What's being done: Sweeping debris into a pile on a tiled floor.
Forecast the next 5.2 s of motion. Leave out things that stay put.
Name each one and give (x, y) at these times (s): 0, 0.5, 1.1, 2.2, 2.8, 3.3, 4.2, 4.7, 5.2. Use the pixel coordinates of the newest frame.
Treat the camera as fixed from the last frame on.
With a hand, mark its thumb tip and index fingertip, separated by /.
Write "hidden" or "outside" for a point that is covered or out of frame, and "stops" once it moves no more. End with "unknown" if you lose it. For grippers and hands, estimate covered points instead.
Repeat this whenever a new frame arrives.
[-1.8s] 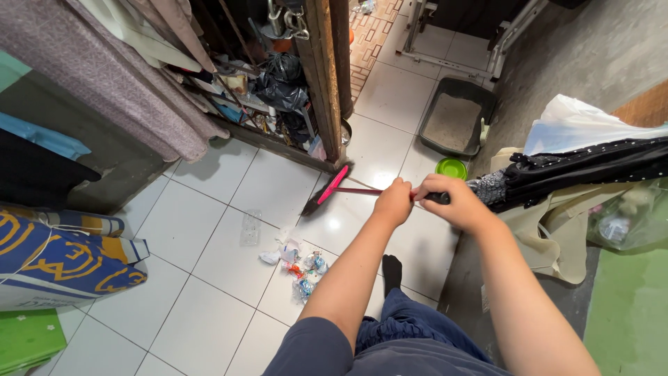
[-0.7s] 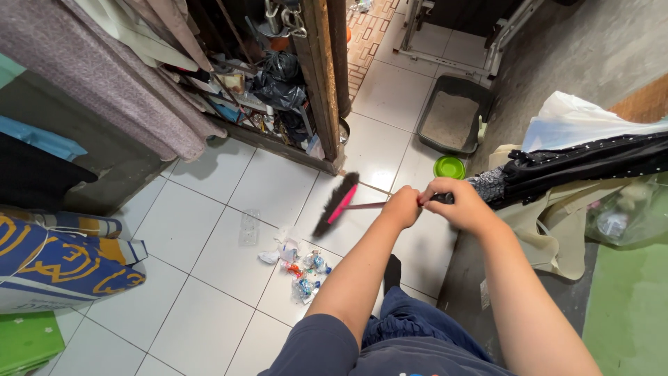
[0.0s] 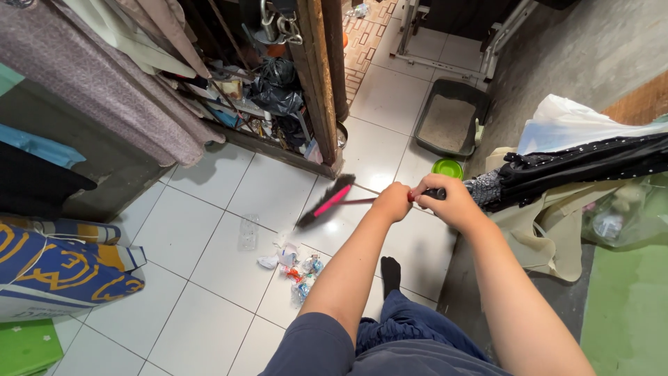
pink broom with black bristles: (331, 202) (340, 179) (348, 200) (375, 187) (364, 179) (373, 188) (352, 197) (302, 241) (249, 262)
left hand: (409, 200)/(410, 198) (419, 185)/(420, 182) (428, 186)/(430, 182) (413, 211)/(413, 208) (431, 178)/(431, 178) (414, 211)/(420, 206) (401, 215)/(404, 212) (370, 247)/(371, 244) (334, 244)/(337, 238)
right hand: (419, 200)/(417, 197) (432, 186)/(429, 180) (435, 173)/(436, 173) (416, 214)/(410, 209) (423, 179)/(426, 179) (408, 212)/(408, 210) (395, 213)/(394, 211) (364, 237)/(361, 244) (316, 238)/(320, 237)

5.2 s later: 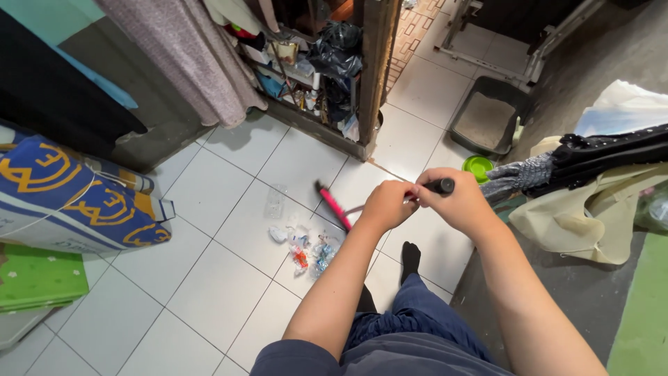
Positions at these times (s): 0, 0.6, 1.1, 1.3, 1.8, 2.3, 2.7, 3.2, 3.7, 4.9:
pink broom with black bristles: (336, 209) (337, 181) (332, 210) (344, 231) (363, 257) (429, 186) (425, 204) (385, 300) (355, 346) (361, 360)
crumpled white paper: (278, 234) (278, 234) (278, 234) (278, 234) (336, 261) (280, 270) stops
red-orange wrapper: (300, 258) (300, 258) (300, 258) (300, 258) (332, 282) (340, 289) (340, 289) (340, 289) (319, 349) outside
crushed plastic bottle: (320, 265) (320, 265) (320, 265) (320, 265) (365, 294) (373, 295) (373, 295) (373, 295) (358, 357) outside
crushed plastic bottle: (325, 251) (325, 251) (325, 251) (325, 251) (358, 280) (362, 282) (362, 282) (362, 282) (344, 337) outside
crumpled white and blue wrapper: (300, 237) (300, 237) (300, 237) (300, 237) (321, 264) (332, 272) (332, 272) (332, 272) (313, 329) outside
left hand: (416, 205)/(419, 200) (373, 196)/(376, 191) (376, 210)/(373, 205) (392, 207)/(388, 204) (412, 198)/(409, 199) (447, 150)/(446, 152) (440, 189)/(442, 186) (415, 255)/(413, 256) (404, 266)/(402, 271) (384, 313)/(382, 313)
right hand: (416, 190)/(417, 192) (360, 200)/(362, 197) (367, 208)/(370, 207) (384, 201)/(389, 203) (413, 185)/(417, 189) (455, 149)/(457, 149) (445, 196)/(447, 193) (415, 261)/(423, 261) (410, 264)/(413, 267) (386, 341)/(389, 338)

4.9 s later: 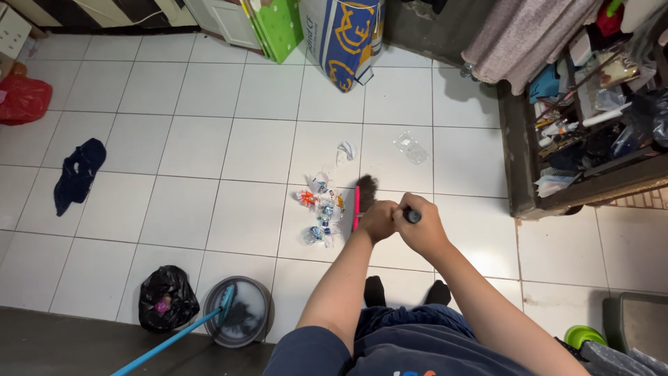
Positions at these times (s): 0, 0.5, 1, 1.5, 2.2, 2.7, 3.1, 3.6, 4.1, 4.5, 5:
pink broom with black bristles: (360, 208) (343, 207) (471, 212) (420, 222) (513, 172) (482, 150) (422, 141) (330, 178) (388, 175) (490, 211) (409, 214)
clear plastic tray: (411, 147) (411, 147) (411, 147) (411, 147) (411, 147) (411, 147) (402, 126) (310, 158) (305, 140) stops
crumpled white paper: (345, 150) (345, 150) (345, 150) (345, 150) (345, 150) (345, 150) (345, 150) (304, 145) (317, 142) stops
red-orange wrapper: (307, 197) (299, 210) (310, 201) stops
crumpled white and blue wrapper: (318, 184) (310, 195) (323, 186) stops
left hand: (401, 220)/(399, 220) (418, 219)/(413, 219) (500, 221)/(504, 215) (484, 230)/(479, 237) (558, 194)/(556, 193) (494, 179)/(493, 176) (442, 174)/(440, 171) (401, 184)/(398, 186) (468, 176)/(462, 177) (503, 203)/(507, 199) (458, 218)/(456, 221)
right hand: (396, 212)/(400, 214) (424, 211)/(424, 214) (505, 217)/(509, 213) (504, 229)/(508, 234) (570, 191)/(573, 187) (495, 177)/(494, 171) (439, 167)/(437, 162) (403, 171)/(402, 176) (471, 160)/(471, 163) (516, 195)/(518, 189) (476, 210)/(473, 212)

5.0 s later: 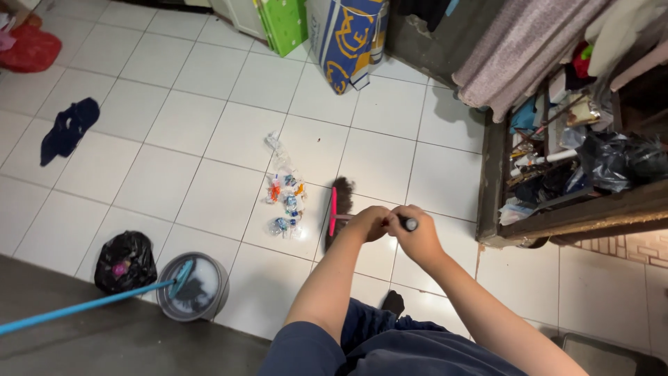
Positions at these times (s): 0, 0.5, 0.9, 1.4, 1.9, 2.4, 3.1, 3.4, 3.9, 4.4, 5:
pink broom with black bristles: (336, 213) (355, 178) (409, 199) (388, 245) (411, 251) (411, 216) (420, 337) (413, 312) (413, 214) (348, 115) (392, 144)
left hand: (388, 225)/(387, 228) (416, 204)/(414, 206) (436, 223)/(441, 225) (421, 271)/(426, 276) (394, 285)/(394, 286) (389, 270)/(388, 269) (394, 364)/(399, 367) (378, 332)/(379, 333) (386, 247)/(385, 248) (356, 180)/(354, 180) (416, 193)/(418, 193)
right hand: (389, 217)/(389, 219) (417, 189)/(416, 192) (425, 191)/(428, 190) (425, 227)/(429, 232) (402, 258)/(400, 262) (400, 264)/(394, 267) (416, 345)/(417, 350) (388, 310)/(393, 311) (382, 227)/(384, 228) (357, 164)/(353, 166) (404, 175)/(405, 174)

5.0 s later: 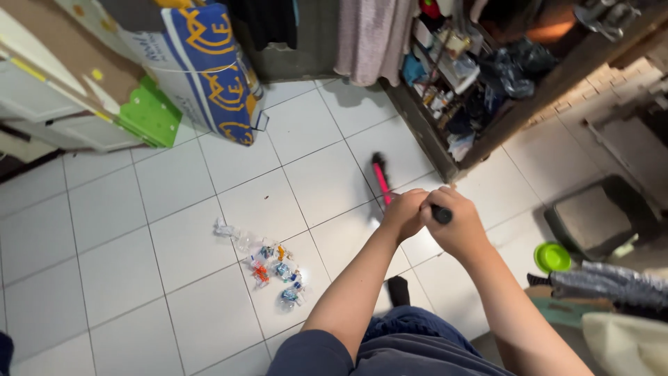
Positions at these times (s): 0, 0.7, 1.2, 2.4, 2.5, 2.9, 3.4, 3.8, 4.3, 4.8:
pink broom with black bristles: (383, 185) (398, 203) (345, 276) (371, 291) (361, 294) (322, 312) (279, 332) (326, 307) (304, 341) (280, 355)
clear plastic tray: (244, 241) (244, 241) (244, 241) (244, 241) (244, 241) (244, 241) (238, 310) (182, 255) stops
crumpled white paper: (223, 229) (223, 229) (223, 229) (223, 229) (223, 229) (223, 229) (250, 249) (207, 261) stops
red-orange wrapper: (260, 273) (260, 273) (260, 273) (260, 273) (260, 273) (260, 273) (258, 329) outside outside (250, 360)
crushed plastic bottle: (289, 297) (289, 297) (289, 297) (289, 297) (289, 297) (289, 297) outside outside outside (261, 365)
crushed plastic bottle: (282, 272) (282, 272) (282, 272) (282, 272) (282, 272) (309, 296) (270, 335) outside outside (260, 350)
crumpled white and blue wrapper: (266, 253) (266, 253) (266, 253) (266, 253) (266, 253) (266, 253) (251, 294) (235, 357) stops
left hand: (429, 208)/(430, 207) (422, 224)/(418, 223) (393, 243)/(396, 248) (381, 278)/(379, 272) (375, 283)/(372, 278) (354, 304)/(352, 303) (354, 303)/(351, 308) (366, 281)/(368, 283) (344, 311)/(345, 309) (350, 327)/(348, 328)
right hand: (427, 208)/(426, 207) (422, 228)/(418, 226) (406, 248)/(405, 251) (377, 308)/(371, 299) (371, 316)/(369, 308) (351, 332)/(353, 327) (357, 329)/(354, 328) (362, 313)/(361, 308) (342, 341)/(342, 337) (353, 350)/(350, 349)

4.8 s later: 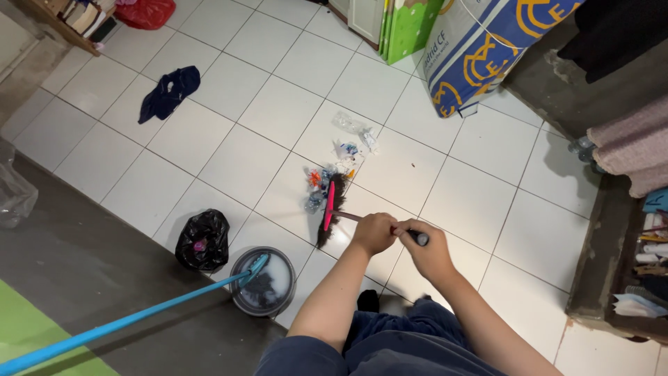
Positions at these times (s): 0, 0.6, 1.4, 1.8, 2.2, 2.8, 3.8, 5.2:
pink broom with black bristles: (331, 208) (404, 150) (309, 164) (259, 197) (211, 231) (242, 165) (249, 149) (202, 186)
clear plastic tray: (348, 123) (348, 123) (348, 123) (348, 123) (348, 123) (348, 123) (219, 118) (146, 201)
crumpled white paper: (368, 139) (368, 139) (368, 139) (368, 139) (368, 139) (368, 139) (230, 125) (148, 231)
red-orange wrapper: (314, 179) (295, 139) (295, 139) (224, 202) (184, 241) (190, 239) stops
crushed plastic bottle: (314, 202) (295, 187) (295, 187) (264, 212) (227, 247) (233, 245) stops
crushed plastic bottle: (325, 180) (294, 156) (294, 156) (241, 189) (205, 221) (216, 220) stops
crumpled white and blue wrapper: (348, 150) (348, 150) (272, 143) (204, 173) (204, 173) (204, 173) (212, 145) (132, 218)
left hand: (398, 230)/(396, 231) (433, 177)/(437, 172) (356, 157)/(354, 151) (306, 182)/(305, 178) (276, 203)/(279, 198) (297, 151)/(299, 151) (299, 147)/(299, 143) (254, 144)/(260, 147)
right hand: (399, 233)/(397, 232) (425, 159)/(427, 162) (345, 154)/(347, 156) (290, 178)/(293, 181) (268, 198)/(269, 203) (280, 158)/(282, 156) (280, 145)/(281, 143) (231, 150)/(234, 148)

